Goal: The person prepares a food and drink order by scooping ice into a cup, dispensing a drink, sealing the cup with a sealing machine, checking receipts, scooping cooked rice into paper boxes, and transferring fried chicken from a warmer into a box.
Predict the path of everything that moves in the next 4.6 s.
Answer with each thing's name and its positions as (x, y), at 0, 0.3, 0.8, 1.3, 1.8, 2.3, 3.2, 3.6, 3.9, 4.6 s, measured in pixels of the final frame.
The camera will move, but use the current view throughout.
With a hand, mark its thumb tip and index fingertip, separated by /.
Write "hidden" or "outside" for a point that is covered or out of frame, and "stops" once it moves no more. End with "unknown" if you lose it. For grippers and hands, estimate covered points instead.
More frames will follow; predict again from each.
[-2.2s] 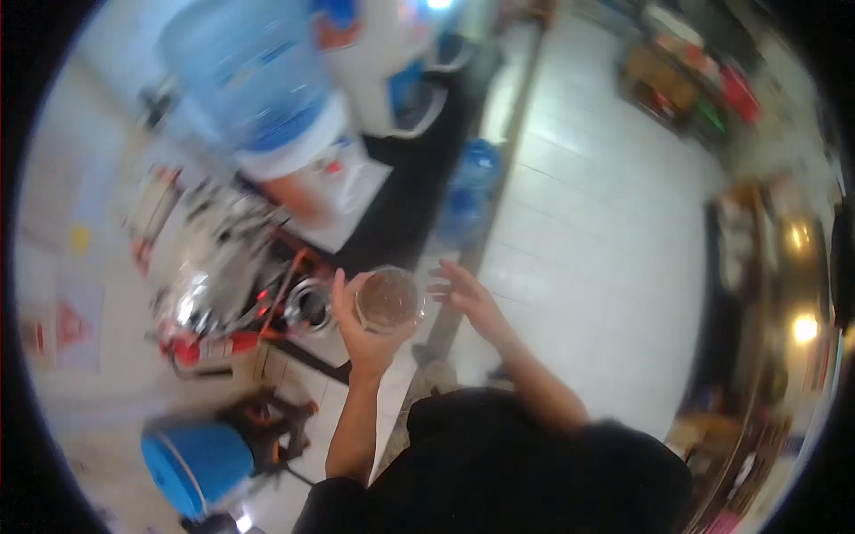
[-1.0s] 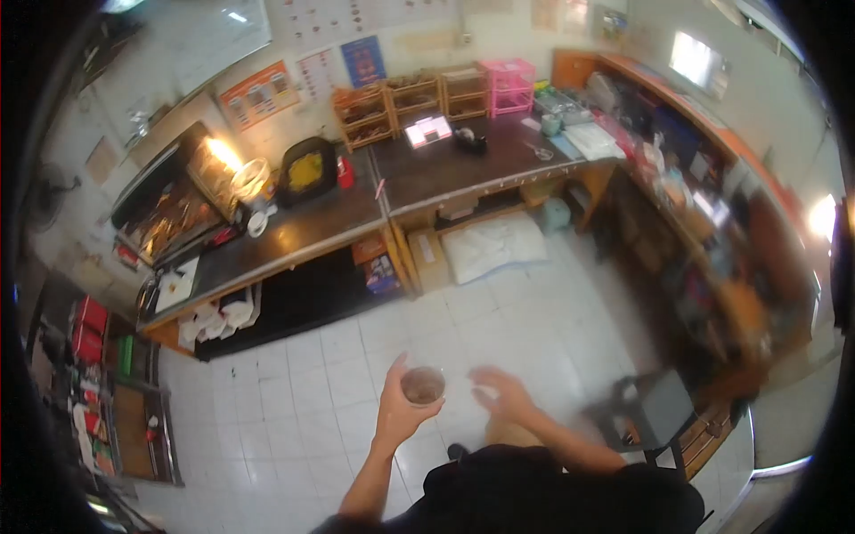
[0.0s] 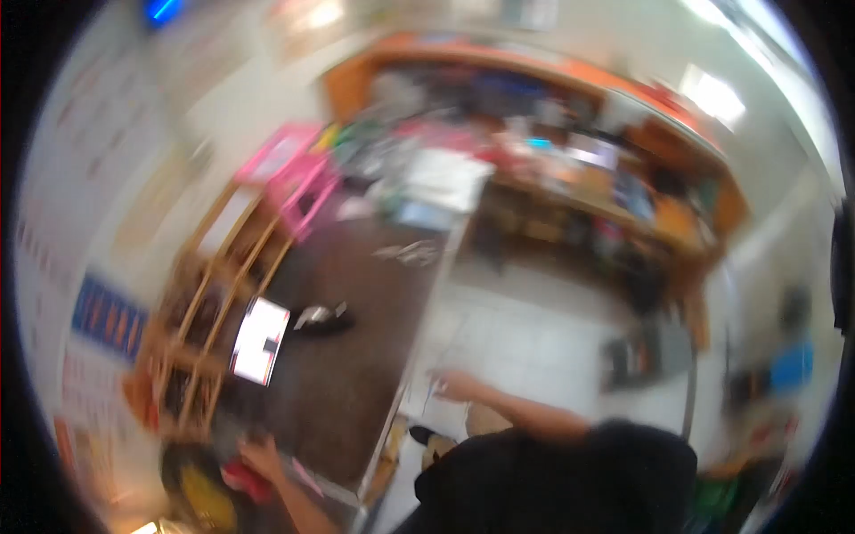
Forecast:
black tape dispenser: (325, 319) (325, 319) (326, 311) (330, 269) stops
left hand: (270, 434)/(241, 433) (258, 424)/(231, 424) (280, 383)/(260, 381) (275, 374)/(260, 373) (295, 402)/(295, 406) (294, 402)/(293, 406) (295, 400)/(294, 405) (296, 400)/(295, 405) (294, 399)/(293, 404) (316, 374)/(312, 380)
right hand: (434, 392)/(425, 371) (365, 335)/(360, 300) (338, 315)/(334, 297) (343, 279)/(349, 256) (359, 346)/(348, 329) (295, 344)/(284, 335) (286, 319)/(276, 305) (290, 327)/(281, 312) (309, 352)/(296, 342) (552, 412)/(551, 413)

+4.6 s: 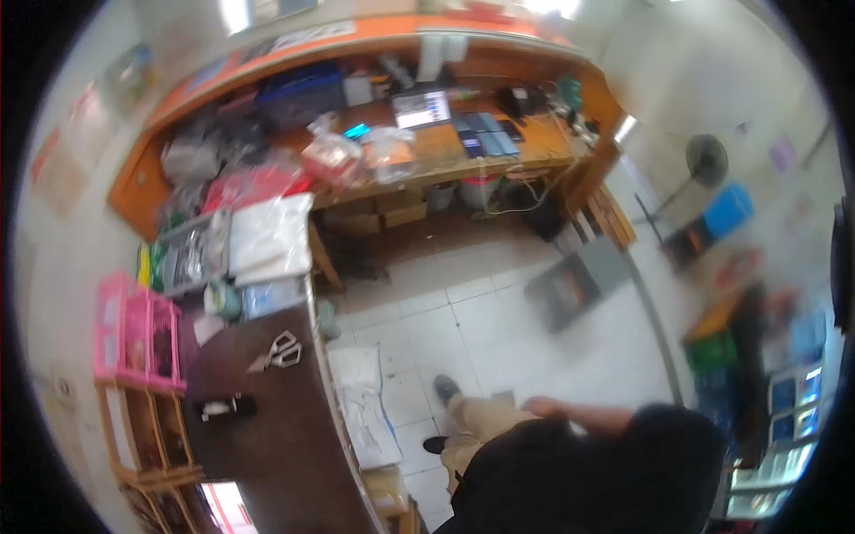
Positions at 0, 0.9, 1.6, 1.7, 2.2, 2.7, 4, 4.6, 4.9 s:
left hand: (289, 524)/(291, 529) (465, 289)/(458, 291) (490, 148)/(468, 127) (493, 145)/(469, 125) (490, 150)/(466, 135) (490, 142)/(462, 134) (455, 162)/(441, 153) (451, 172)/(439, 162) (454, 162)/(439, 156)
right hand: (520, 414)/(519, 411) (567, 276)/(565, 282) (522, 152)/(523, 150) (519, 152)/(519, 150) (514, 144)/(516, 143) (518, 144)/(522, 140) (506, 149)/(506, 150) (478, 134)/(476, 132) (482, 139)/(481, 137)

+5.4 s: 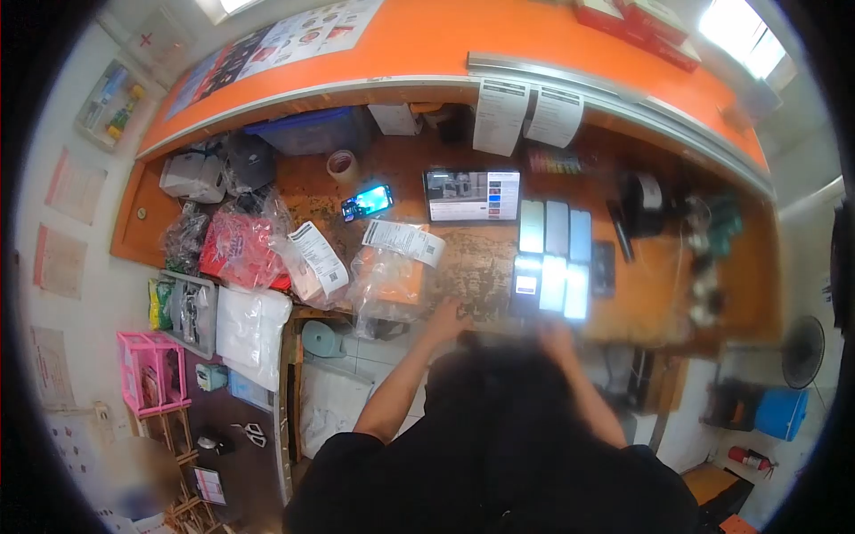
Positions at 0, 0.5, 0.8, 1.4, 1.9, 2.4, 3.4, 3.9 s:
long printed receipt with QR code: (649, 191) (649, 191) (649, 191) (649, 191) (649, 191) (649, 191) (644, 188) (676, 183)
left hand: (470, 320)/(464, 300) (374, 197)/(365, 186) (434, 221)/(414, 208) (557, 291)/(532, 253) (589, 398)/(576, 369) (601, 349)/(589, 320) (648, 180)/(641, 172) (687, 172)/(676, 162)
right hand: (540, 323)/(544, 315) (572, 398)/(575, 398) (546, 440)/(545, 442) (551, 433)/(550, 433) (534, 469)/(535, 469) (524, 478)/(525, 479) (562, 478)/(560, 478) (670, 317)/(669, 313)

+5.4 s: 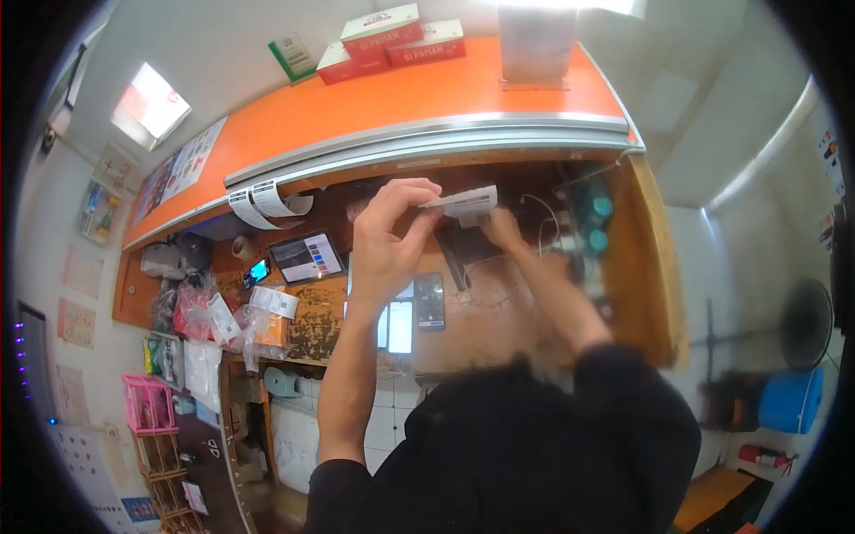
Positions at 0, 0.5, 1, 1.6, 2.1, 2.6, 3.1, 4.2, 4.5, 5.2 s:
long printed receipt with QR code: (462, 204) (468, 208) (446, 237) (290, 330) (204, 417) (245, 461) (245, 435) (300, 442) (288, 441) outside
shorter printed receipt: hidden hidden hidden hidden hidden (267, 453) (269, 426) (355, 202) (320, 197) hidden
left hand: (437, 210)/(433, 201) (439, 217)/(439, 207) (416, 245)/(416, 234) (234, 332)/(234, 327) (170, 434)/(170, 431) (227, 446)/(226, 441) (224, 411)/(230, 410) (276, 417)/(280, 420) (262, 420)/(265, 422) outside
right hand: (481, 219)/(482, 212) (485, 221)/(484, 216) (486, 229)/(487, 222) (360, 384)/(345, 351) (259, 415)/(256, 406) (231, 447)/(233, 440) (233, 412)/(234, 405) (365, 164)/(383, 156) (337, 213)/(359, 202) (274, 521)/(278, 520)

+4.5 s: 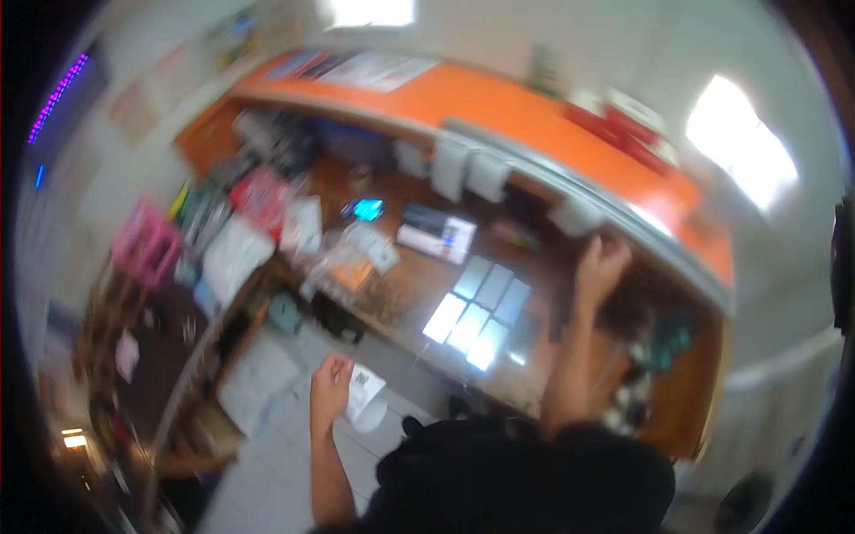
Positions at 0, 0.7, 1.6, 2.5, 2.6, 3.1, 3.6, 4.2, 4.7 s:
long printed receipt with QR code: (365, 398) (247, 507) (142, 530) hidden hidden hidden hidden hidden hidden
left hand: (351, 363)/(348, 366) (251, 528)/(251, 526) unknown
right hand: (587, 238)/(600, 242) (249, 462)/(254, 463) (142, 519)/(142, 517) unknown

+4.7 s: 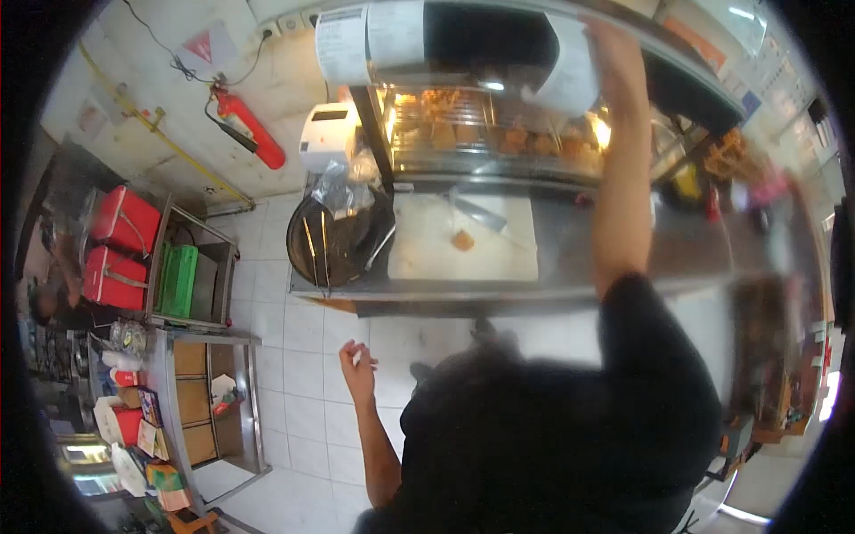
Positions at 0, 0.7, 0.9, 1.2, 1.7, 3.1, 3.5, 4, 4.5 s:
long printed receipt with QR code: (569, 67) (532, 68) (533, 68) (534, 69) (508, 188) (523, 63) (494, 49) (488, 46) (488, 46)
small translucent scrap: hidden hidden hidden hidden hidden hidden (488, 208) (445, 195) (423, 209)
left hand: (365, 349)/(354, 341) (360, 355)/(350, 348) (365, 355)/(353, 348) (357, 351)/(344, 344) (374, 359)/(360, 354) (534, 28)/(536, 6) (521, 25)/outside (422, 218)/(411, 194) (438, 268)/(429, 252)
right hand: (585, 26)/(576, 19) (550, 25)/(553, 14) (551, 32)/(557, 16) (543, 31)/(553, 6) (496, 198)/(490, 194) (569, 49)/(563, 35) (490, 213)/(489, 211) (445, 206)/(445, 208) (424, 215)/(425, 216)

